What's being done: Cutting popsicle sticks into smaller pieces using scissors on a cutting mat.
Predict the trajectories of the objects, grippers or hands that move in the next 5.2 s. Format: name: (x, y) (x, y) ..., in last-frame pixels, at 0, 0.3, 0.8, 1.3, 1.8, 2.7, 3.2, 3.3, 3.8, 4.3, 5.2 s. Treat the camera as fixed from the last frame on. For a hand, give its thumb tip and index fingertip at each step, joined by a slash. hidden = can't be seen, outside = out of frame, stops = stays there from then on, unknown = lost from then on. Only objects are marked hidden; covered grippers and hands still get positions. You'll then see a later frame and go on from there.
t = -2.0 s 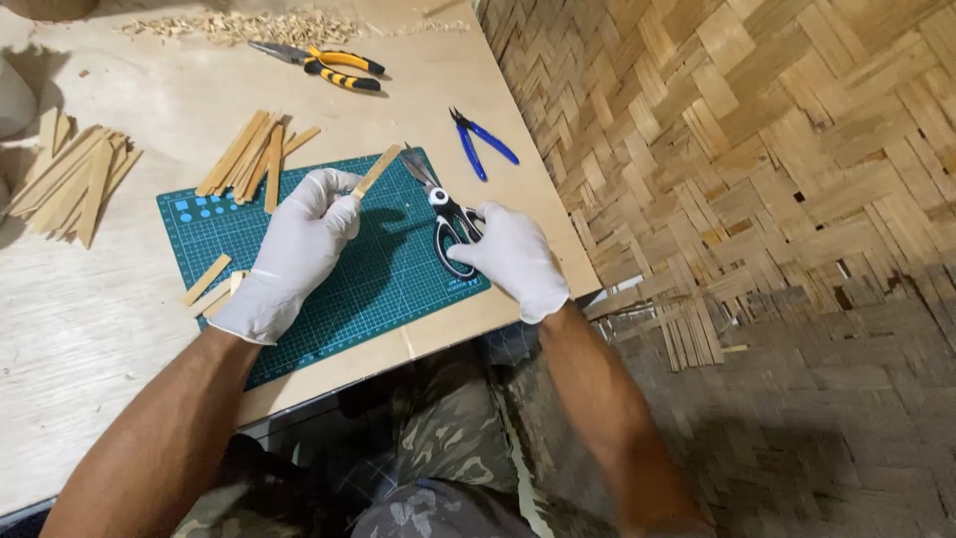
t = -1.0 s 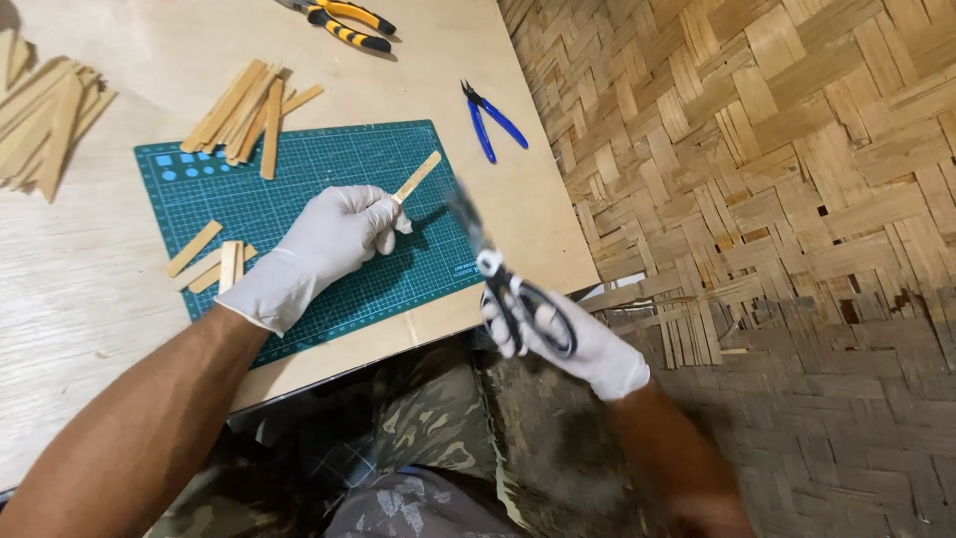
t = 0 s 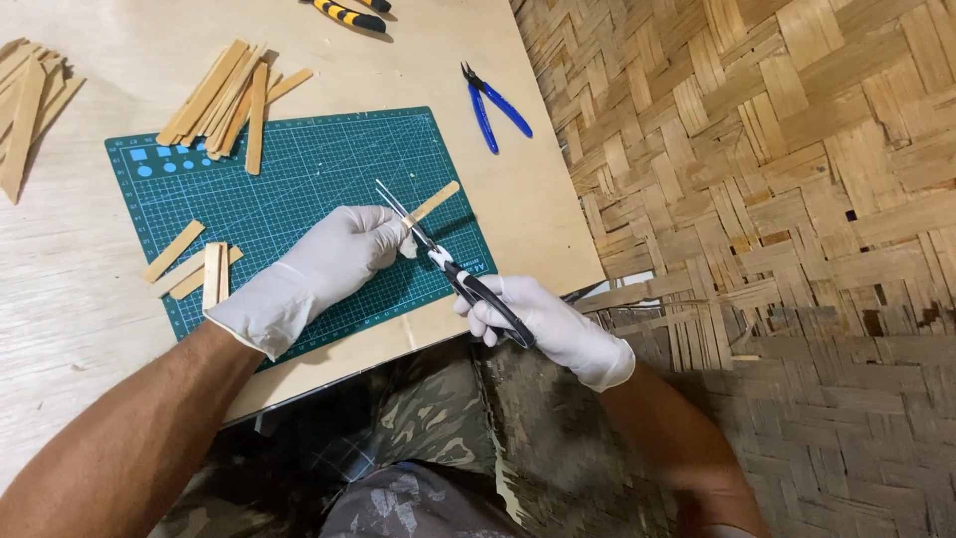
black and white scissors: (451, 269) (449, 262) (447, 262) (438, 257) (433, 256) (435, 254) (445, 233) (460, 199) (449, 171) (472, 165) (472, 165)
wooden popsicle stick: (427, 206) (432, 208) (429, 209) (418, 210) (413, 214) (416, 222) (371, 172) (360, 161) (333, 137) (345, 166) (351, 172)
short popsicle stick piece: hidden hidden hidden hidden hidden hidden (394, 195) (394, 195) (394, 195) (393, 199) (362, 169)
left hand: (408, 232)/(410, 258) (409, 234)/(415, 262) (409, 236)/(414, 263) (408, 237)/(403, 263) (403, 236)/(396, 256) (407, 246)/(402, 259) (393, 212)/(404, 234) (365, 165)/(384, 186) (351, 149)/(353, 135) (366, 165)/(360, 150) (356, 187)/(339, 179)
right hand: (471, 304)/(460, 310) (469, 297)/(457, 306) (461, 297)/(461, 317) (445, 289)/(457, 315) (440, 291)/(451, 316) (436, 282)/(442, 317) (451, 280)/(462, 296) (463, 254)/(475, 266) (440, 197)/(434, 185) (397, 203)/(401, 195) (366, 161)/(358, 151)

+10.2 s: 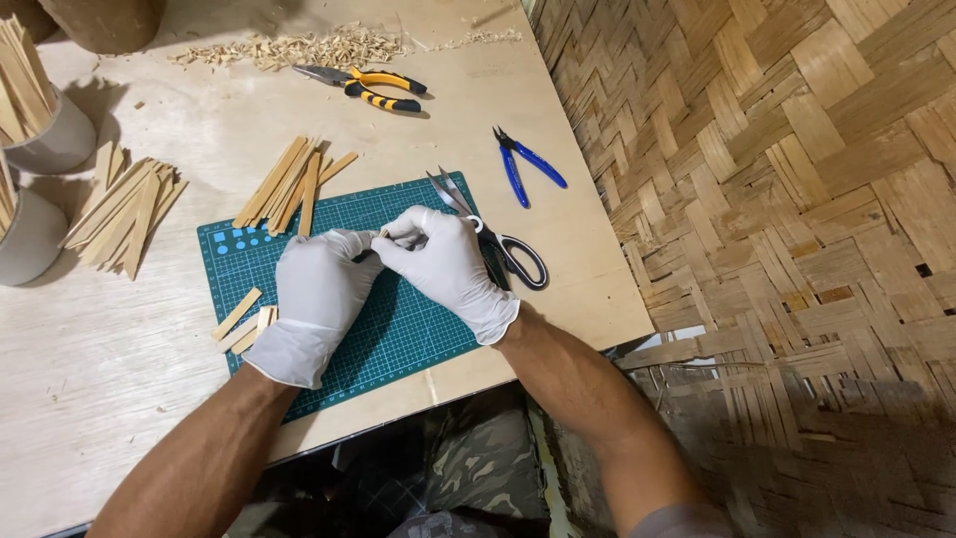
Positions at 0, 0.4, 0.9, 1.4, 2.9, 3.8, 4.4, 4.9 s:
wooden popsicle stick: (379, 236) (381, 234) (383, 228) (371, 222) (344, 290) stops
left hand: (382, 254)/(381, 238) (380, 251)/(384, 238) (386, 249)/(389, 230) (389, 248)/(379, 247) (290, 201)/(276, 184) (267, 184)/(266, 181) (285, 194)/(281, 181) (284, 188)/(276, 179)
right hand: (379, 239)/(384, 229) (381, 247)/(383, 221) (379, 235)/(376, 219) (379, 275)/(359, 196) (335, 299)/(336, 246) (299, 174)/(321, 164) (321, 165)/(319, 162) (316, 162)/(319, 149)

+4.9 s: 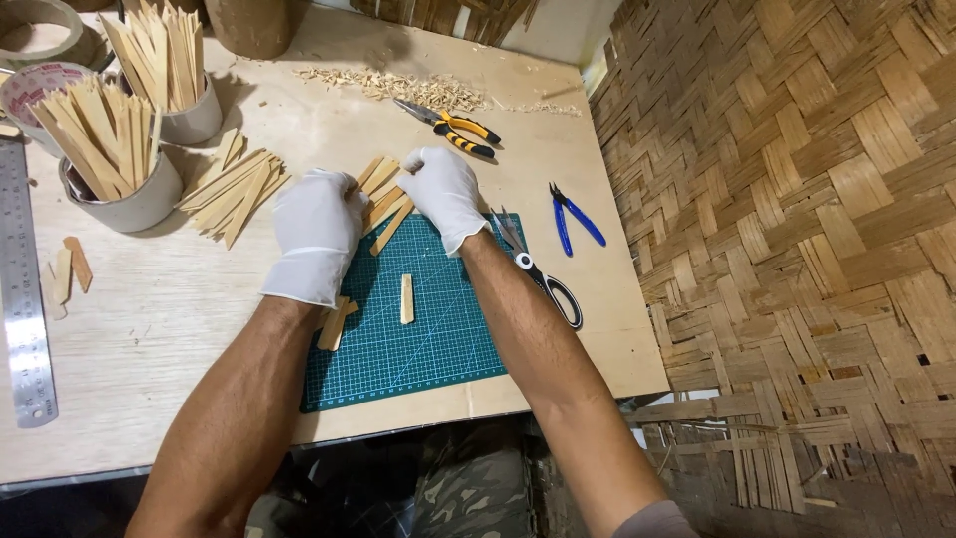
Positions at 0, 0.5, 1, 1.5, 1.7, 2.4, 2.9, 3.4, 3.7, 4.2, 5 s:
wooden popsicle stick: (406, 297) (406, 297) (406, 297) (406, 297) (406, 297) (406, 297) (407, 294) (451, 233) (444, 236) (434, 217) (433, 216)
long wooden popsicle stick: (385, 199) (406, 195) (425, 173) (446, 188) (444, 190) (336, 106) (339, 109) (430, 193) (429, 203) (407, 212) (401, 210)
left hand: (363, 196)/(356, 188) (366, 182)/(361, 169) (395, 197)/(387, 192) (417, 210)/(419, 190) (429, 219)/(436, 203) (373, 152)/(357, 145) (376, 156)/(366, 149) (454, 230)/(453, 239) (477, 234)/(455, 254) (460, 236)/(449, 217) (458, 232)/(439, 242)
right hand: (400, 180)/(402, 170) (419, 159)/(426, 152) (445, 160)/(454, 148) (468, 166)/(481, 156) (460, 174)/(475, 163) (408, 339)/(410, 261) (405, 330)/(404, 268) (437, 263)/(466, 200) (435, 263)/(459, 203) (442, 244)/(465, 188) (437, 238)/(454, 210)

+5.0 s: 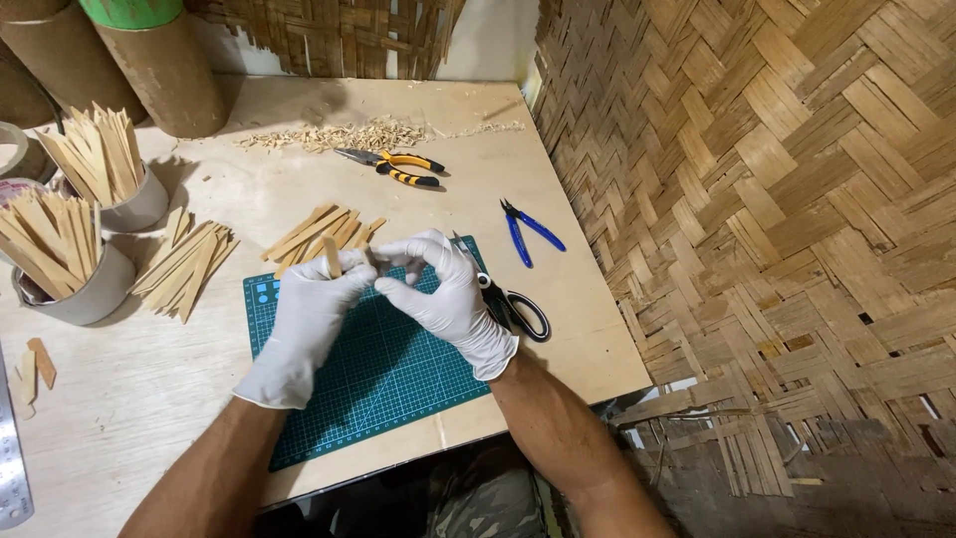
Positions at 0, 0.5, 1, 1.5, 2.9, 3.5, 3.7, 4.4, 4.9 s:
wooden popsicle stick: (369, 257) (371, 267) (377, 279) (370, 279) (372, 267) (352, 253) (326, 227) (355, 255) (380, 259)
short popsicle stick piece: hidden hidden hidden hidden hidden (389, 279) (355, 332) (283, 379) (283, 379)
long wooden popsicle stick: (333, 259) (337, 255) (345, 253) (329, 254) (347, 273) (315, 243) (288, 229) (319, 240) (350, 256)
left hand: (395, 269)/(377, 281) (386, 271)/(388, 274) (380, 274)/(377, 288) (377, 272)/(376, 274) (401, 287)/(388, 269) (366, 244)/(360, 246) (338, 236)/(332, 230) (362, 255)/(359, 243) (387, 268)/(384, 265)
right hand: (368, 280)/(378, 250) (370, 305)/(371, 233) (369, 310)/(374, 245) (363, 313)/(364, 241) (374, 274)/(382, 257) (396, 254)/(398, 250) (359, 304)/(354, 297) (379, 264)/(378, 249) (394, 254)/(400, 245)

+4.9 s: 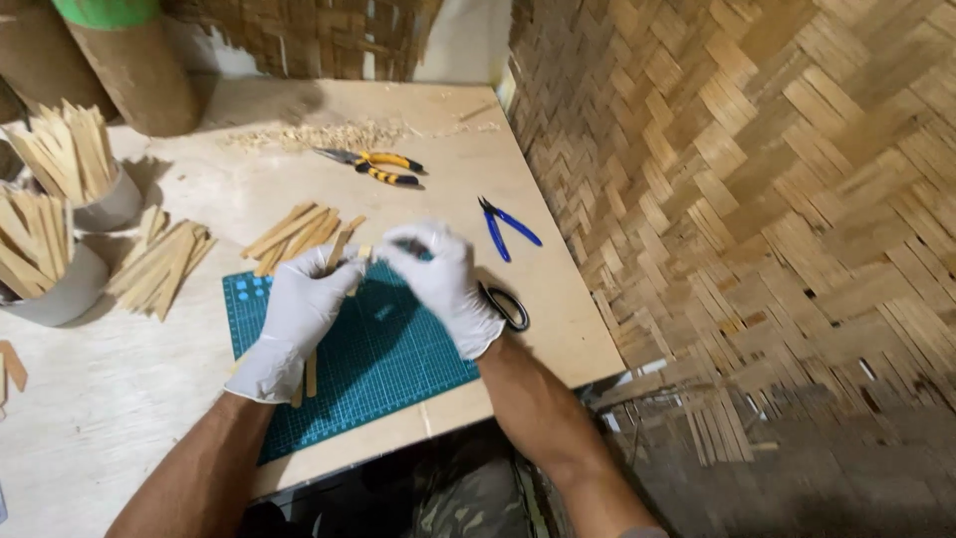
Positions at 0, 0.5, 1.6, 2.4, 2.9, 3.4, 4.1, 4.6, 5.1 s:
black and white scissors: (493, 299) (462, 290) (422, 339) (428, 335) (422, 338) (415, 332) (407, 331) (405, 329) (391, 221)
wooden popsicle stick: (364, 254) (399, 279) (407, 291) (411, 293) (411, 295) (411, 299) (408, 298) (406, 299) (375, 258)
long wooden popsicle stick: (335, 251) (373, 269) (368, 274) (374, 276) (376, 276) (376, 277) (372, 273) (368, 276) (327, 265)
left hand: (372, 263)/(369, 260) (399, 291)/(397, 286) (398, 299)/(409, 289) (403, 302)/(417, 296) (406, 304)/(417, 302) (408, 307)/(416, 311) (405, 305)/(411, 311) (403, 310)/(412, 313) (376, 264)/(380, 258)
right hand: (379, 248)/(384, 238) (459, 331)/(492, 297) (433, 375)/(423, 327) (435, 375)/(428, 341) (432, 378)/(425, 343) (424, 374)/(417, 342) (418, 374)/(413, 343) (405, 366)/(408, 337) (381, 259)/(398, 204)

